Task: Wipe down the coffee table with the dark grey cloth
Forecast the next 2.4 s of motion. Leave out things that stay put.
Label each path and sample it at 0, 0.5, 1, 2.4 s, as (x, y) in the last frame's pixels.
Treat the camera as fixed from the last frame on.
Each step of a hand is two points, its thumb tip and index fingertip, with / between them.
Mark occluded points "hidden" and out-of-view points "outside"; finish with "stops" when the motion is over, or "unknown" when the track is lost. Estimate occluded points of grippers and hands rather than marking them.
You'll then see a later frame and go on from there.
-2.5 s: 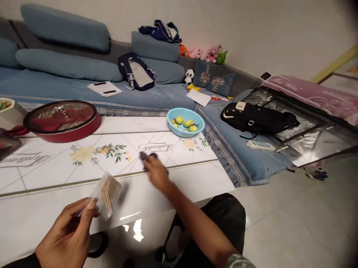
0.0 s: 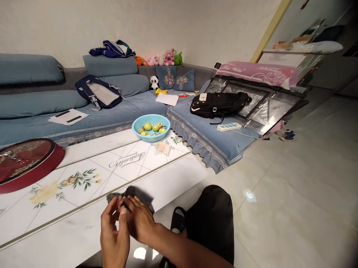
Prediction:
dark grey cloth: (134, 197) (219, 161) (158, 182) (103, 220)
right hand: (127, 215)/(122, 203) (214, 156)/(212, 155) (167, 156)/(162, 152) (94, 221)/(88, 209)

